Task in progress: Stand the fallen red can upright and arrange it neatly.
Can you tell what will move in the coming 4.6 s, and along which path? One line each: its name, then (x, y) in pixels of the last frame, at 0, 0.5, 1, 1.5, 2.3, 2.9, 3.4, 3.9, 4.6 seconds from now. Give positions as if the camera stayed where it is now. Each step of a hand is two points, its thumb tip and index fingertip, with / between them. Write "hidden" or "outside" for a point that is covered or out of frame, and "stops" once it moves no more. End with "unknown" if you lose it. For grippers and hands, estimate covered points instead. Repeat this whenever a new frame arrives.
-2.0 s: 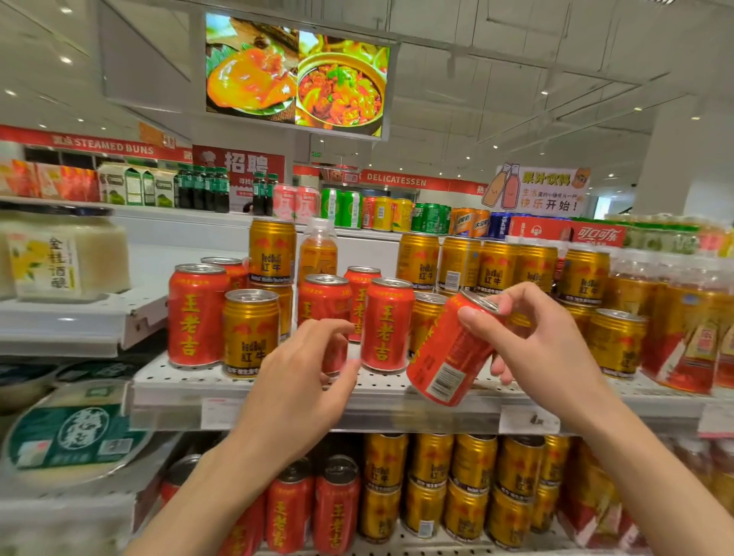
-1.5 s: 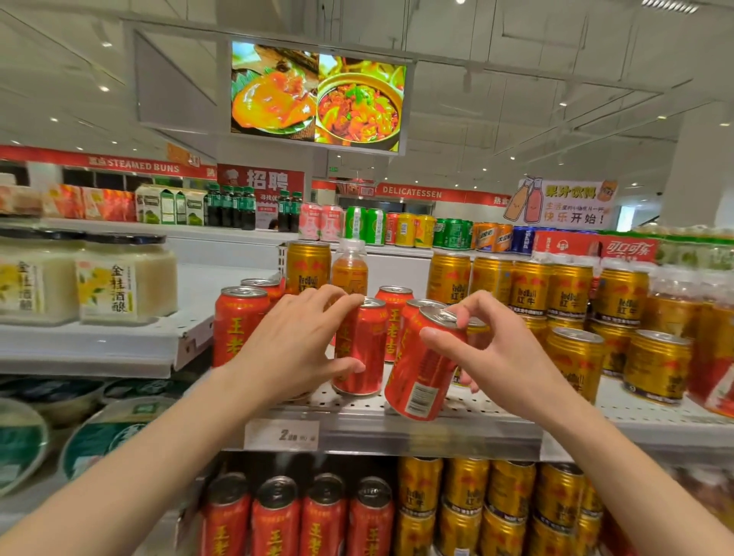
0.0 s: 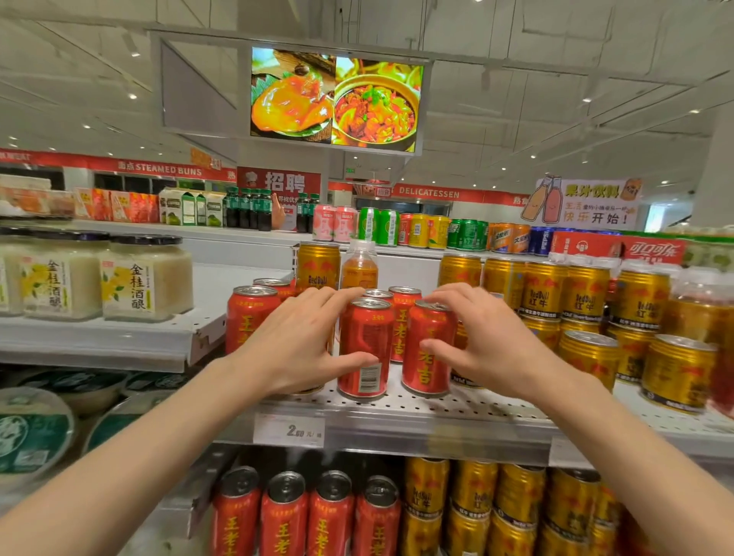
orange energy drink bottle: (359, 283) (359, 283) (359, 283) (362, 281) (407, 243) (465, 251) (581, 283) outside outside
left hand: (379, 357)/(367, 280) (373, 352)/(360, 286) (373, 354)/(360, 299) (373, 353)/(358, 301) (376, 352)/(360, 295) (415, 290)/(396, 241) (572, 348)/(526, 284) outside outside
right hand: (420, 339)/(420, 293) (414, 342)/(416, 304) (393, 263)/(394, 267) (350, 271)/(365, 238) (421, 225)/(455, 207) (510, 224)/(518, 229) (638, 240)/(627, 227) outside outside

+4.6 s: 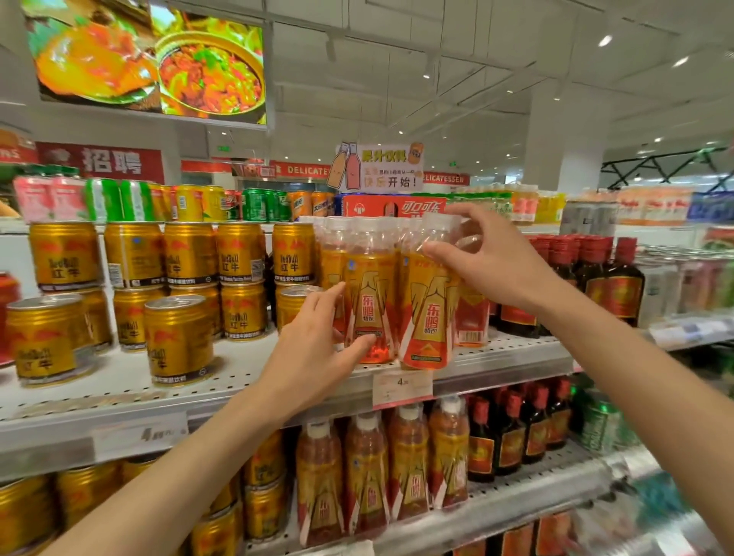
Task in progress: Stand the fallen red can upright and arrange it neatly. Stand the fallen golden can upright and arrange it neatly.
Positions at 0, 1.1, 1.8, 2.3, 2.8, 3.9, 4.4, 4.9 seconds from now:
orange energy drink bottle: (430, 293) (403, 295) stops
gold Red Bull can: (48, 338) (48, 338) (48, 338) (48, 338) (48, 338) (57, 340) (100, 338) (103, 340)
left hand: (376, 332)/(345, 272) (358, 333)/(324, 260) (353, 344)/(330, 271) (289, 387)/(284, 353) (50, 512)/(52, 479) outside outside outside
right hand: (421, 243)/(441, 204) (381, 304)/(427, 232) (392, 314)/(432, 255) (391, 377)/(392, 363) (249, 496)/(246, 489) outside/(19, 297) (14, 342)/(57, 292) outside

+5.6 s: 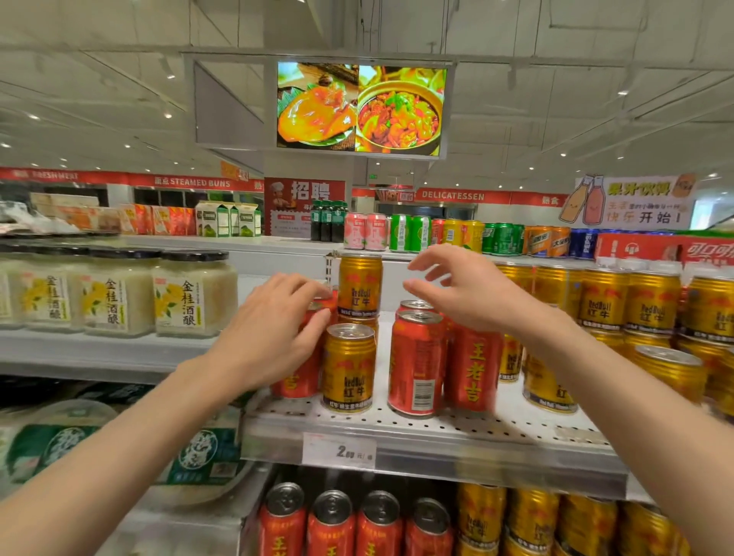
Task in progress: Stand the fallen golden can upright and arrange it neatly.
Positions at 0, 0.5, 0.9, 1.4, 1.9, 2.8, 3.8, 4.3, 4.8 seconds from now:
gold Red Bull can: (360, 285) (359, 286) (367, 261) (438, 264) (657, 304) (626, 390) stops
left hand: (333, 308)/(332, 292) (323, 310)/(322, 300) (333, 299)/(323, 279) (433, 291)/(409, 258) (689, 348)/(622, 310) (669, 429)/(604, 371) (451, 420)/(443, 388) (300, 399)/(296, 357) (306, 410)/(301, 362)
right hand: (403, 277)/(407, 264) (348, 274)/(367, 256) (366, 239)/(391, 235) (452, 237)/(476, 234) (693, 285)/(703, 276) (650, 382)/(652, 360) (558, 409)/(558, 395) (384, 409)/(388, 400) (340, 365)/(368, 353)

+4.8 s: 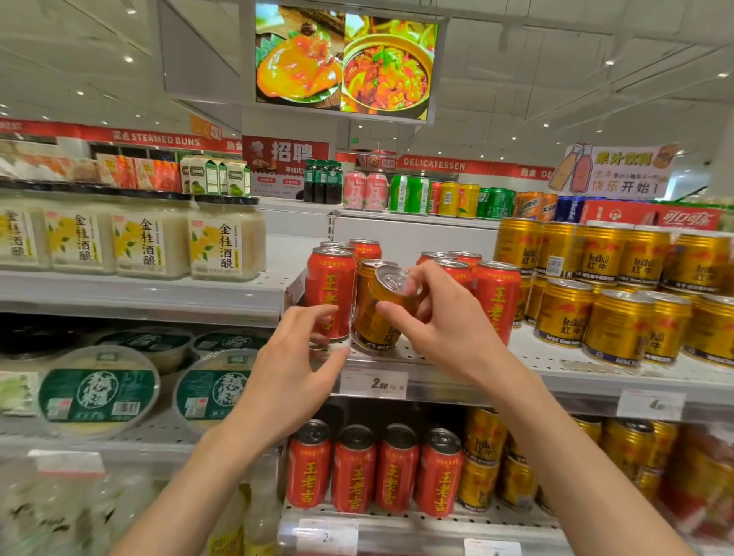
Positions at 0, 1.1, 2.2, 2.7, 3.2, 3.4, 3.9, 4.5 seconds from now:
gold Red Bull can: (383, 310) (683, 335) (700, 336) (707, 333) stops
left hand: (348, 344)/(341, 302) (694, 362)/(646, 320) (671, 343)/(624, 290) (622, 423)/(604, 383) (427, 459)/(424, 423) (395, 456)/(394, 418) (359, 339)/(365, 299) (340, 283)/(347, 250)
right hand: (382, 303)/(407, 293) outside outside (698, 443)/(692, 426) (553, 484)/(551, 471) (523, 483)/(522, 470) (450, 316)/(453, 300) (371, 275)/(380, 263)

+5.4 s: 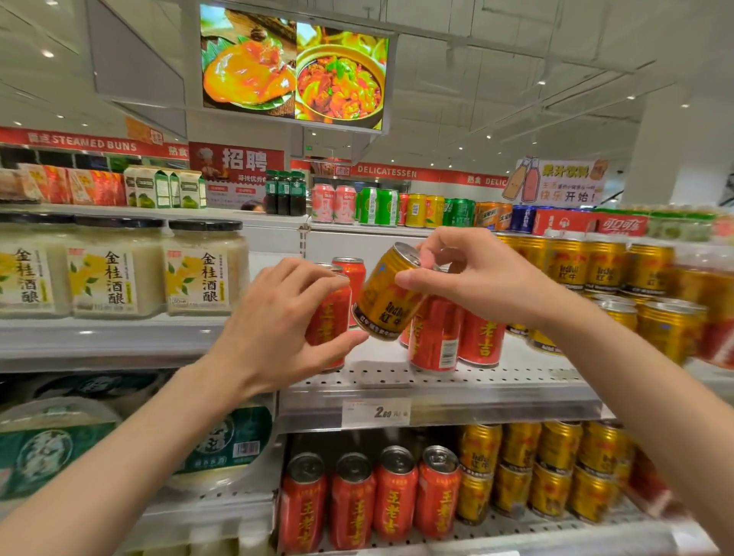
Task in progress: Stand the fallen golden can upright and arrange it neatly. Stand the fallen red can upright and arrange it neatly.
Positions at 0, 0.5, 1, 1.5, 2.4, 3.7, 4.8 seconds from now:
gold Red Bull can: (391, 292) (463, 358) (631, 359) (604, 332) (581, 337) (569, 336) (569, 336)
left hand: (365, 333)/(342, 284) (452, 405)/(432, 344) (640, 403)/(600, 351) (628, 360)/(579, 310) (616, 357)/(569, 316) (422, 452)/(418, 424) (356, 314)/(352, 269)
right hand: (397, 270)/(424, 273) (502, 338)/(510, 352) (678, 343)/(672, 349) (623, 311)/(620, 304) (632, 328)/(618, 307) (519, 453)/(513, 443) (427, 307)/(431, 278)

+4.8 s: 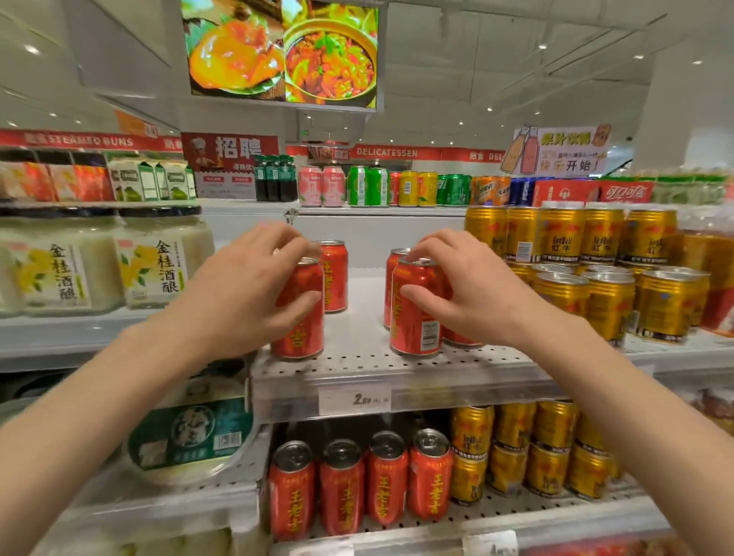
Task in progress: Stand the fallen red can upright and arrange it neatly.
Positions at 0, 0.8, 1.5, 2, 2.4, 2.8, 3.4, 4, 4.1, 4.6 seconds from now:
red herbal tea can: (416, 306) (361, 311) (355, 308) stops
red herbal tea can: (398, 289) (398, 289) (398, 289) (405, 291) (410, 307) stops
left hand: (323, 299)/(320, 251) (308, 291)/(308, 254) (336, 290)/(328, 243) (372, 293)/(359, 260) (373, 292)/(361, 256) (395, 291)/(380, 250) (420, 288)/(405, 252) (379, 264)/(364, 245) (358, 261)/(343, 250) (332, 261)/(326, 255)
right hand: (402, 287)/(407, 256) (351, 283)/(344, 257) (399, 256)/(398, 233) (395, 272)/(413, 253) (411, 277)/(420, 261) (452, 274)/(449, 250) (456, 280)/(448, 256) (446, 243)/(443, 239) (436, 233)/(435, 232) (423, 253)/(432, 250)

